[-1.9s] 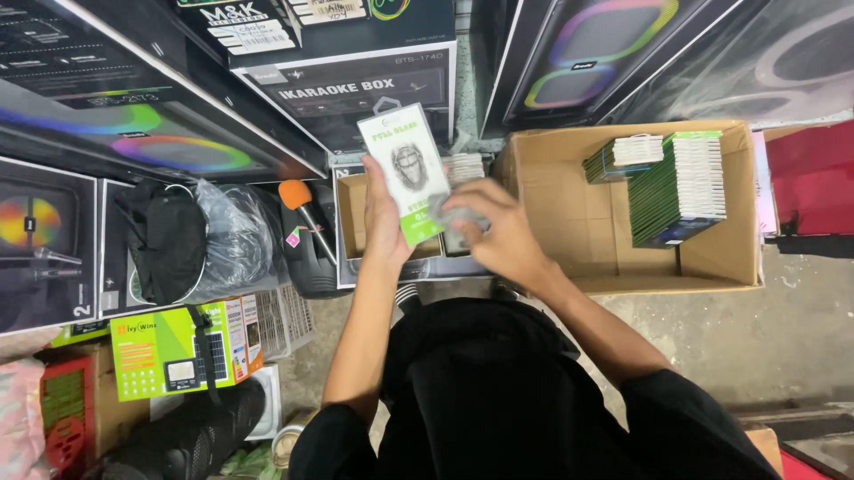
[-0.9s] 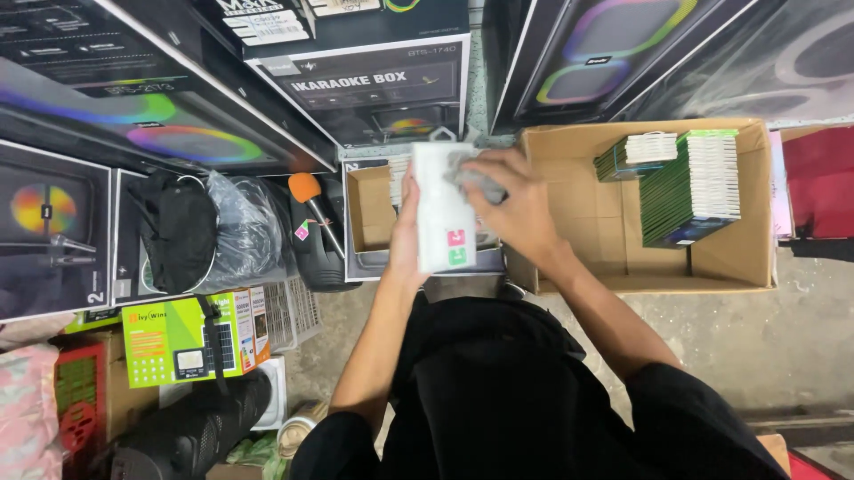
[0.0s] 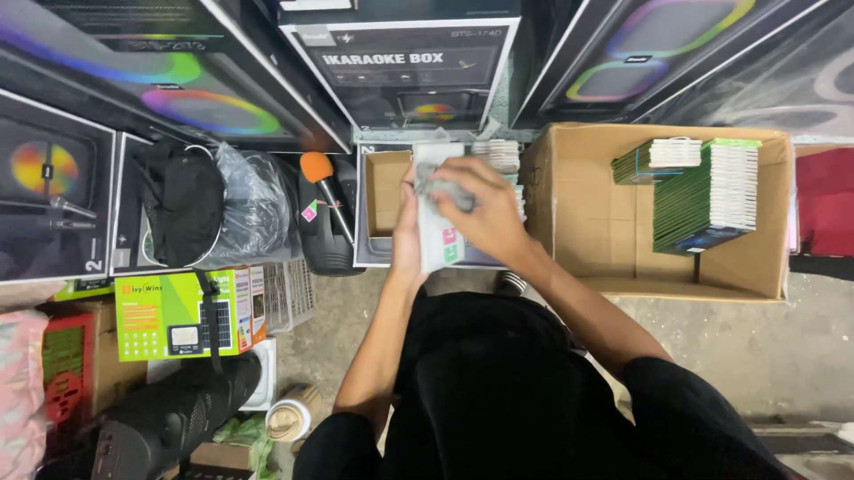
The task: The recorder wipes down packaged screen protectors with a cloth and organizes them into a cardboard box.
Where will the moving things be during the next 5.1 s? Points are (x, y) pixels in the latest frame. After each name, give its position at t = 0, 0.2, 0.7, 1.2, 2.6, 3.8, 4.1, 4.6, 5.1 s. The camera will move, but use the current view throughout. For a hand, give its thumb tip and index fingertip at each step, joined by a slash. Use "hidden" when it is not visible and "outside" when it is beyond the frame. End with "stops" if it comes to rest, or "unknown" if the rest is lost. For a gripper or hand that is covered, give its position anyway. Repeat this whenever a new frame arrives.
gray cloth: (442, 191) (444, 167) (456, 172) (465, 199) (695, 198) (635, 193) (610, 202) (639, 170) (622, 158)
white and green screen protector pack: (439, 207) (430, 209) (413, 196) (429, 208) hidden hidden hidden hidden hidden
small bundle of dark screen protector packs: (659, 160) (659, 160) (659, 160) (659, 160) (659, 160) (595, 178) (582, 183) (600, 171) (598, 156)
left hand: (402, 186)/(423, 159) (404, 187)/(418, 159) (405, 196)/(406, 168) (424, 230)/(416, 207) (688, 180)/(715, 142) (623, 181)/(630, 151) (601, 186)/(610, 156) (601, 185)/(610, 142) (610, 169)/(621, 150)
right hand: (437, 198)/(436, 176) (436, 174)/(440, 154) (431, 182)/(443, 161) (454, 207)/(455, 189) (684, 199)/(701, 187) (634, 182)/(630, 180) (610, 194)/(604, 199) (632, 171)/(637, 164) (616, 156)/(619, 153)

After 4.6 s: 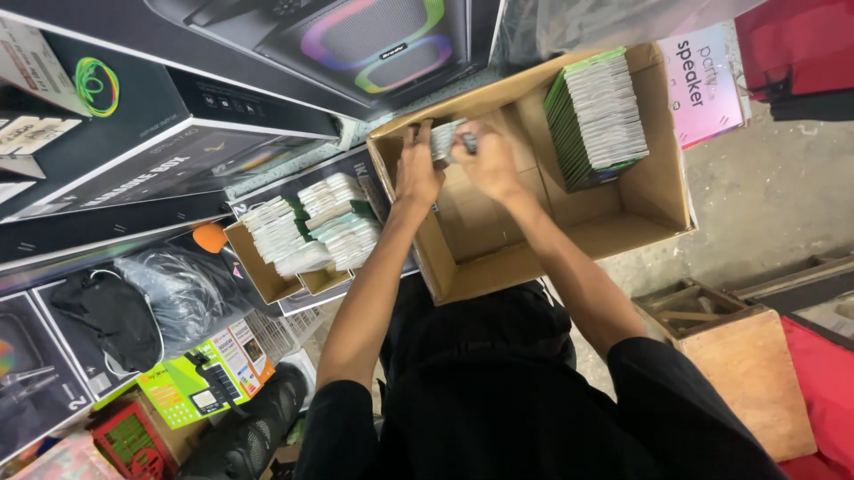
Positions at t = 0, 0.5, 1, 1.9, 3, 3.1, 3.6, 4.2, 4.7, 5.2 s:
gray cloth: (464, 141) (439, 137) (441, 137) (297, 168) (358, 104) (436, 104) (483, 163) (491, 185) (411, 204) (237, 273)
dark green-edged screen protector pack: hidden hidden hidden hidden hidden hidden hidden (467, 197) (371, 243) (317, 269)
small bundle of dark screen protector packs: (447, 141) (428, 134) (431, 139) (426, 133) stops
blue rubber band: hidden hidden (418, 130) (270, 155) (127, 88) stops
left hand: (441, 167)/(427, 118) (428, 159)/(422, 139) (425, 135)/(419, 128) (268, 165)/(265, 162) (284, 169)/(280, 145) (353, 174)/(353, 149) (452, 192)/(412, 154) (450, 184)/(445, 166) (331, 245)/(384, 223) (273, 256)/(314, 247)
right hand: (456, 146)/(460, 135) (430, 139)/(435, 132) (444, 138)/(438, 111) (279, 163)/(270, 143) (339, 112)/(352, 90) (412, 104)/(428, 92) (473, 164)/(485, 132) (484, 200)/(486, 151) (396, 220)/(413, 176) (253, 287)/(218, 266)

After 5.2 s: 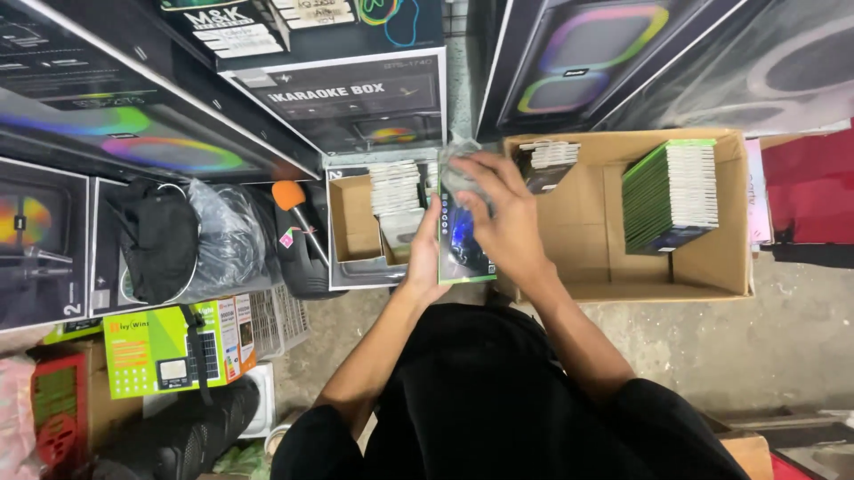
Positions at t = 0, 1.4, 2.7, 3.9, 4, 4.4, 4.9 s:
gray cloth: (463, 176) (471, 204) (472, 172) (361, 259) (357, 226) (338, 242) (341, 251)
dark green-edged screen protector pack: (466, 221) (401, 181) (450, 225) (373, 214) (392, 231) (363, 215) (331, 193)
left hand: (433, 198)/(471, 202) (351, 180)/(347, 154) (411, 187)/(466, 207) (308, 201)/(352, 194) (327, 208)/(366, 207) (300, 195)/(334, 187) (287, 189)/(290, 165)
right hand: (463, 195)/(458, 163) (460, 203)/(456, 183) (471, 179)/(465, 153) (360, 267)/(344, 251) (360, 230)/(346, 212) (344, 253)/(328, 233) (340, 262)/(333, 234)

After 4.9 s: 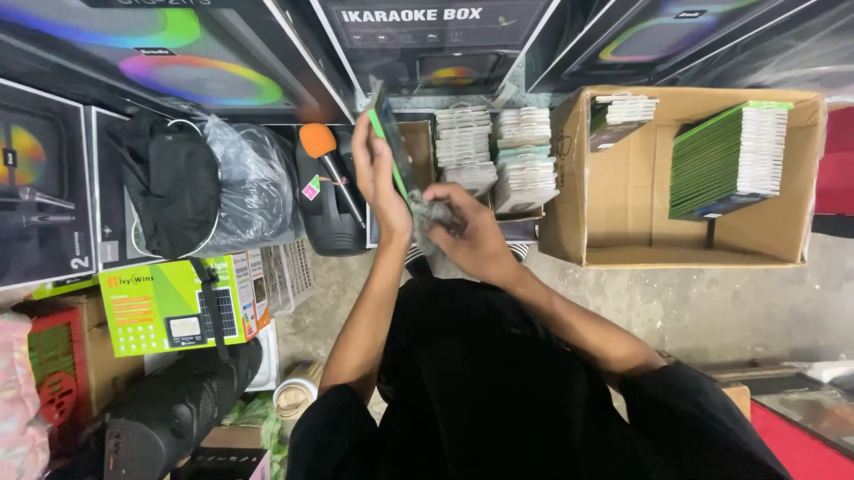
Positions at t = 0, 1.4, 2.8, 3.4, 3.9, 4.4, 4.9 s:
gray cloth: (431, 217) (505, 163) (652, 151) (646, 178) (683, 160) (633, 136) (595, 144)
dark green-edged screen protector pack: (394, 149) (462, 187) (446, 200) stops
dark green-edged screen protector pack: hidden hidden hidden (635, 151) (656, 194) (603, 171) (558, 185)
left hand: (375, 141)/(369, 114) (463, 205)/(458, 176) (621, 183)/(628, 147) (621, 179)/(632, 144) (666, 135)/(659, 111) (577, 123)/(622, 146) (535, 135)/(555, 131)
right hand: (429, 230)/(424, 198) (503, 170)/(502, 145) (650, 164)/(670, 130) (645, 188)/(657, 164) (699, 153)/(700, 129) (655, 135)/(650, 117) (581, 151)/(595, 120)

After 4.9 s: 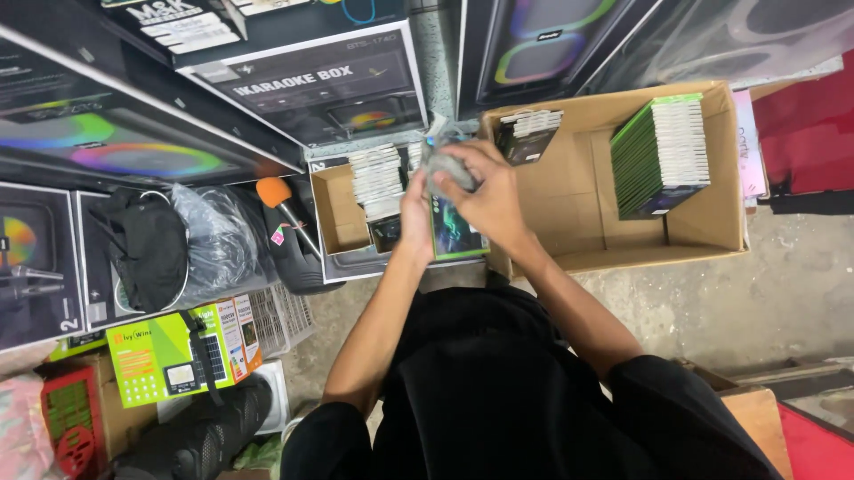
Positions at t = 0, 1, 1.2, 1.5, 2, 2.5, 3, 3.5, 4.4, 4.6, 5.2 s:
gray cloth: (450, 169) (419, 189) (435, 178) (434, 187) (434, 195) (427, 214) (409, 195) (438, 180) (355, 228) (358, 231) (316, 220)
dark green-edged screen protector pack: (455, 207) (439, 211) (436, 204) (434, 200) (400, 186) (379, 175) (422, 194) (421, 207) (374, 214) (339, 214) (342, 214)
left hand: (420, 166)/(443, 158) (395, 177)/(431, 174) (389, 170)/(429, 167) (387, 167)/(422, 154) (347, 157)/(382, 137) (324, 155)/(379, 136) (363, 165)/(406, 162) (371, 171)/(428, 167) (324, 189)/(362, 171) (283, 194)/(326, 167) (279, 203)/(316, 182)
right hand: (439, 177)/(444, 149) (417, 199)/(410, 177) (439, 190)/(429, 168) (432, 198)/(423, 176) (439, 206)/(427, 190) (432, 225)/(423, 210) (411, 211)/(404, 183) (441, 193)/(428, 170) (364, 244)/(344, 224) (371, 244)/(345, 234) (324, 227)/(301, 208)

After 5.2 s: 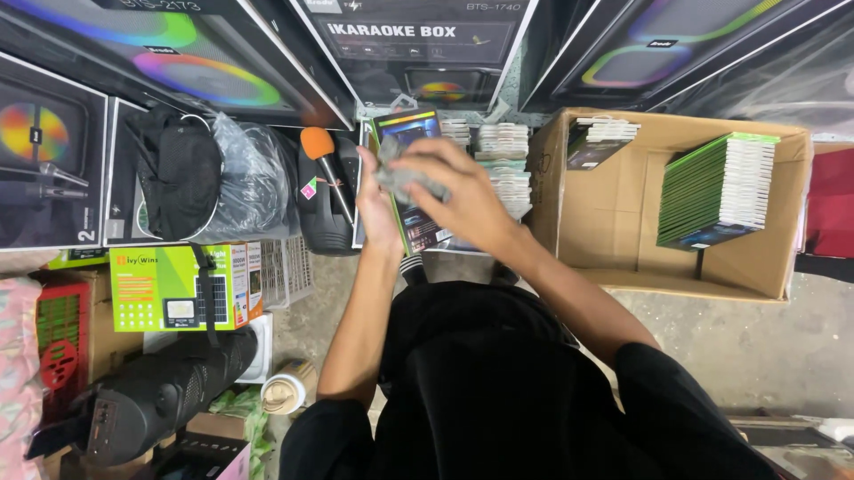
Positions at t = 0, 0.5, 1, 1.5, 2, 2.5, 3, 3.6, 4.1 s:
gray cloth: (408, 181) (448, 185) (479, 205) (473, 214) (487, 147) (470, 138) (466, 133) (465, 150) (471, 144)
dark green-edged screen protector pack: (414, 181) (402, 171) (441, 196) (444, 210) stops
left hand: (358, 155)/(398, 141) (416, 159)/(355, 129) (450, 196)/(418, 180) (428, 208)/(422, 190) (443, 219)/(415, 165) (444, 216)/(420, 201) (459, 236)/(451, 221) (441, 240)/(450, 219) (446, 242)/(452, 217)
right hand: (413, 190)/(398, 165) (438, 196)/(426, 171) (487, 217)/(469, 194) (479, 224)/(469, 197) (494, 155)/(488, 124) (471, 149)/(461, 117) (472, 143)/(459, 112) (453, 178)/(453, 130) (462, 159)/(457, 119)

